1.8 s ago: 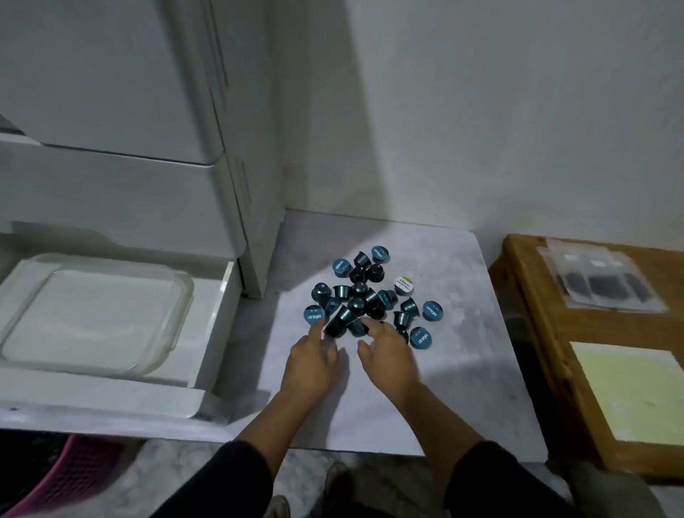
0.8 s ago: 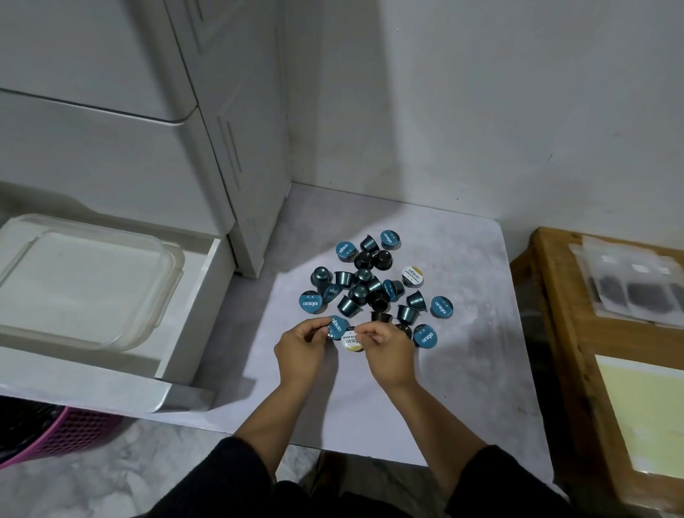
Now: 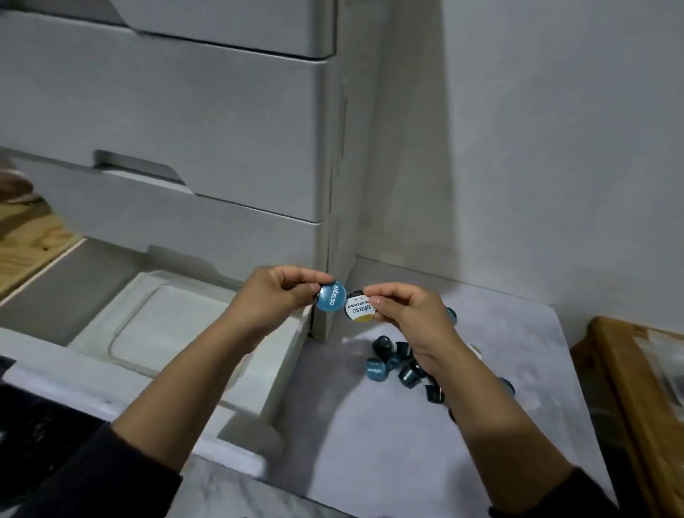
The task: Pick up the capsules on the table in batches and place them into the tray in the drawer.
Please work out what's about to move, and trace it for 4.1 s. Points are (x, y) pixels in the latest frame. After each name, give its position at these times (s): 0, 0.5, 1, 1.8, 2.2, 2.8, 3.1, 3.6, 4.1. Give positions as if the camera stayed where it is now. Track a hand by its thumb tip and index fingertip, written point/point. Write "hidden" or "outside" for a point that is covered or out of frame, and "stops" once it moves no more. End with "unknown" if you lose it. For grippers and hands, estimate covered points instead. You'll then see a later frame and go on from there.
blue-lidded coffee capsule: (331, 297) (134, 303) (117, 337) (110, 342) stops
white-lidded coffee capsule: (359, 307) (162, 312) (144, 338) (126, 348) stops
left hand: (316, 288)/(333, 280) (130, 291)/(141, 292) (115, 316)/(127, 327) (113, 325)/(125, 329) (119, 302)/(135, 301) (144, 299)/(154, 273) (274, 329)/(285, 304) (372, 358)/(376, 350) (371, 371)/(378, 358)
right hand: (370, 301)/(364, 292) (173, 302)/(157, 297) (152, 334)/(142, 329) (135, 340)/(135, 337) (128, 316)/(149, 305) (180, 312)/(197, 306) (305, 342)/(317, 330) (403, 385)/(410, 372) (398, 379)/(400, 377)

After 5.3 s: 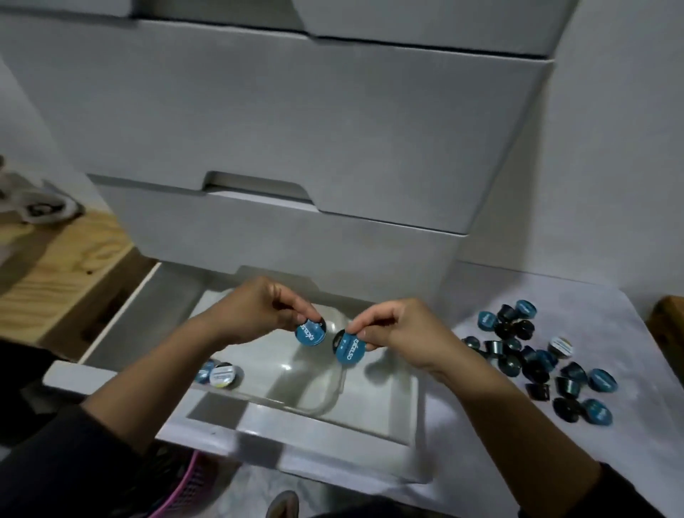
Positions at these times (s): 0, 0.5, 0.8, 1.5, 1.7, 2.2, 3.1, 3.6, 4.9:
blue-lidded coffee capsule: (310, 331) (244, 365) (244, 373) (239, 380) stops
blue-lidded coffee capsule: (348, 347) (277, 372) (274, 380) (262, 384) stops
left hand: (303, 320)/(319, 319) (242, 351)/(254, 356) (247, 358)/(257, 361) (240, 372)/(251, 367) (243, 364)/(252, 358) (250, 326)/(257, 302) (532, 375)/(523, 353) (500, 365)/(504, 355) (481, 360)/(492, 352)
right hand: (358, 334)/(346, 331) (286, 362)/(278, 360) (284, 371)/(281, 368) (274, 378)/(270, 371) (274, 372)/(273, 363) (276, 352)/(290, 339) (527, 388)/(518, 376) (514, 360)/(507, 351) (518, 351)/(508, 338)

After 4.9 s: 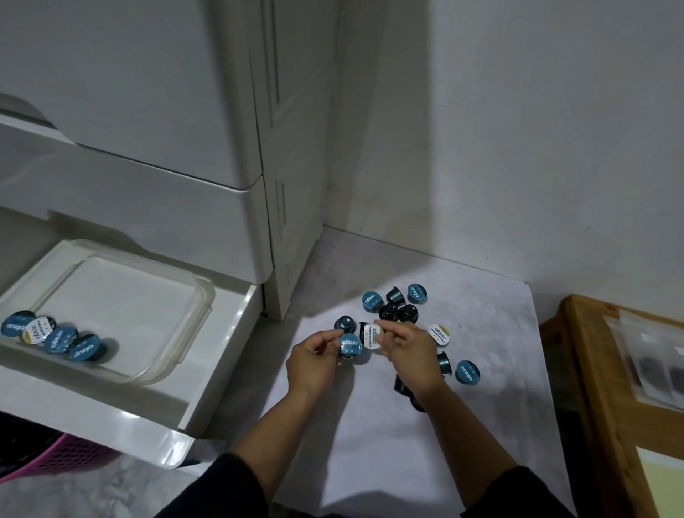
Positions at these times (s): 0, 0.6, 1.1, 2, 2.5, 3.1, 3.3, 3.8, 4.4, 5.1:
blue-lidded coffee capsule: (349, 345) (267, 294) (92, 309) (110, 357) stops
white-lidded coffee capsule: (371, 335) (305, 280) (99, 315) (121, 356) (132, 365) stops
blue-lidded coffee capsule: (403, 386) (403, 386) (403, 386) (403, 386) (403, 386) (403, 386) (403, 385) (403, 385) (400, 394) (377, 399)
blue-lidded coffee capsule: (419, 398) (419, 398) (419, 398) (419, 398) (419, 398) (419, 398) (419, 398) (422, 397) (417, 399) (410, 414)
left hand: (339, 342)/(349, 335) (257, 278)/(274, 268) (93, 292)/(104, 294) (105, 341)/(122, 339) (102, 316)/(126, 309) (142, 316)/(157, 275) (249, 351)/(265, 313) (396, 394)/(405, 374) (391, 390)/(406, 388) (366, 395)/(376, 391)
right hand: (380, 336)/(376, 322) (329, 279)/(321, 267) (132, 306)/(109, 302) (147, 331)/(122, 338) (117, 324)/(137, 309) (200, 323)/(220, 319) (302, 362)/(315, 344) (432, 405)/(432, 400) (416, 404)/(417, 391) (403, 422)/(405, 399)

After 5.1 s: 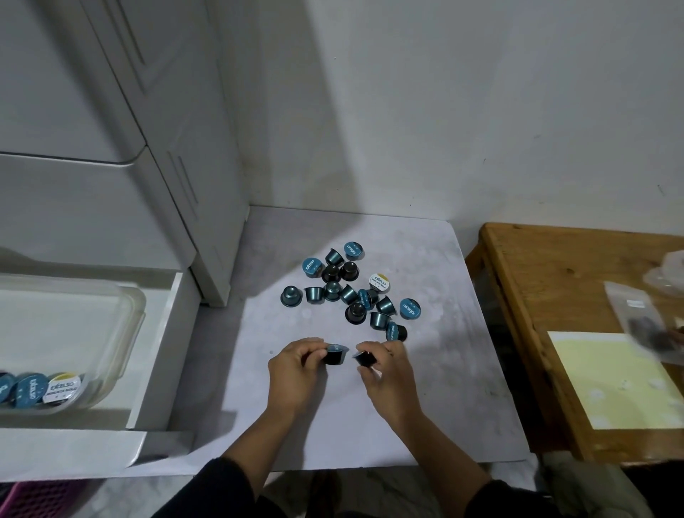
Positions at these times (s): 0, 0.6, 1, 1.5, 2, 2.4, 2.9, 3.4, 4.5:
blue-lidded coffee capsule: (335, 354) (339, 362) (320, 332) (31, 306) outside outside outside outside hidden
blue-lidded coffee capsule: (366, 358) (367, 370) (348, 324) (116, 310) outside outside outside outside hidden
left hand: (321, 351)/(330, 345) (325, 357)/(334, 349) (307, 329)/(316, 316) (21, 296)/(26, 287) outside outside outside outside outside
right hand: (360, 365)/(358, 345) (375, 365)/(371, 359) (358, 320)/(354, 311) (134, 299)/(103, 293) outside (15, 341)/(2, 335) outside outside outside

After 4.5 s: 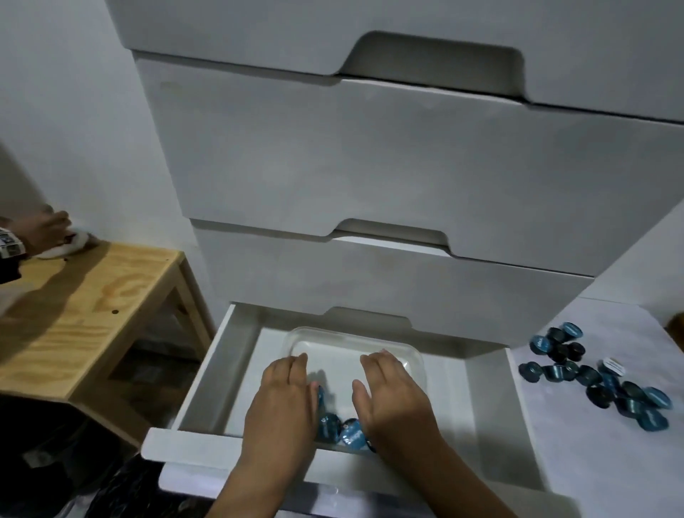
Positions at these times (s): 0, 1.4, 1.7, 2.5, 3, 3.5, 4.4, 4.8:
white-lidded coffee capsule: (531, 372) (540, 370) (530, 377) (520, 381) (534, 386) (580, 361) (348, 371) (340, 389)
white-lidded coffee capsule: (553, 373) (554, 374) (554, 379) (556, 380) (552, 385) (590, 353) (397, 387) (371, 395)
left hand: (318, 376)/(306, 337) (557, 366)/(564, 371) (546, 375)/(546, 364) (541, 379)/(528, 369) (536, 381)/(532, 371) (577, 360)/(588, 350) (341, 360)/(356, 360) (340, 373)/(350, 377)
right hand: (356, 380)/(363, 371) (567, 380)/(556, 367) (570, 387)/(557, 378) (562, 383)/(557, 376) (566, 388)/(559, 379) (610, 351)/(599, 343) (404, 376)/(399, 378) (381, 386)/(370, 383)

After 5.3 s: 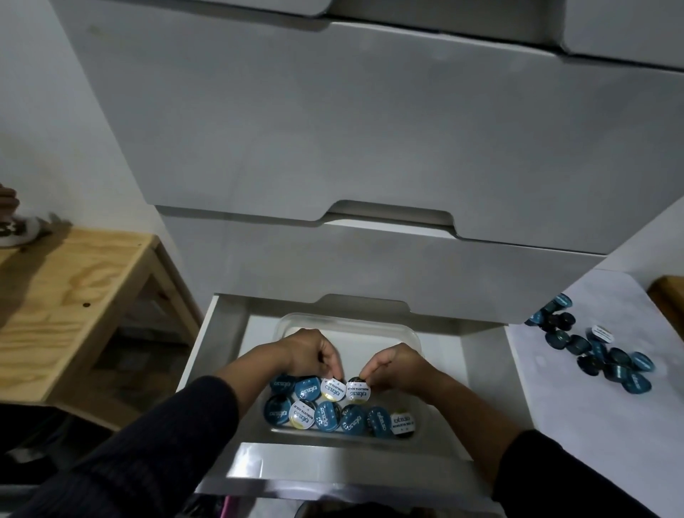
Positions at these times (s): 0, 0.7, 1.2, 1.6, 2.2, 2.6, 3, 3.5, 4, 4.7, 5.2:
white-lidded coffee capsule: hidden hidden hidden hidden (620, 375) (619, 376) (617, 378) (619, 360) (563, 323) (380, 371) (376, 393)
blue-lidded coffee capsule: (636, 382) (636, 382) (636, 382) (636, 382) (637, 380) (637, 388) (635, 392) (644, 370) (601, 323) (406, 377) (401, 390)
left hand: (332, 376)/(342, 380) (326, 355)/(323, 332) (431, 362)/(414, 325) (634, 384)/(612, 346) (651, 384)/(637, 360) (648, 372)/(640, 370) (635, 376)/(637, 373) (630, 356)/(642, 348) (578, 318)/(607, 311) (381, 358)/(398, 363) (375, 376)/(389, 378)
right hand: (370, 384)/(364, 380) (356, 356)/(358, 340) (443, 369)/(442, 349) (632, 392)/(631, 377) (654, 380)/(647, 382) (662, 383)/(650, 374) (661, 390)/(652, 381) (671, 370)/(662, 362) (625, 319)/(634, 315) (416, 360)/(404, 366) (413, 373)/(399, 377)

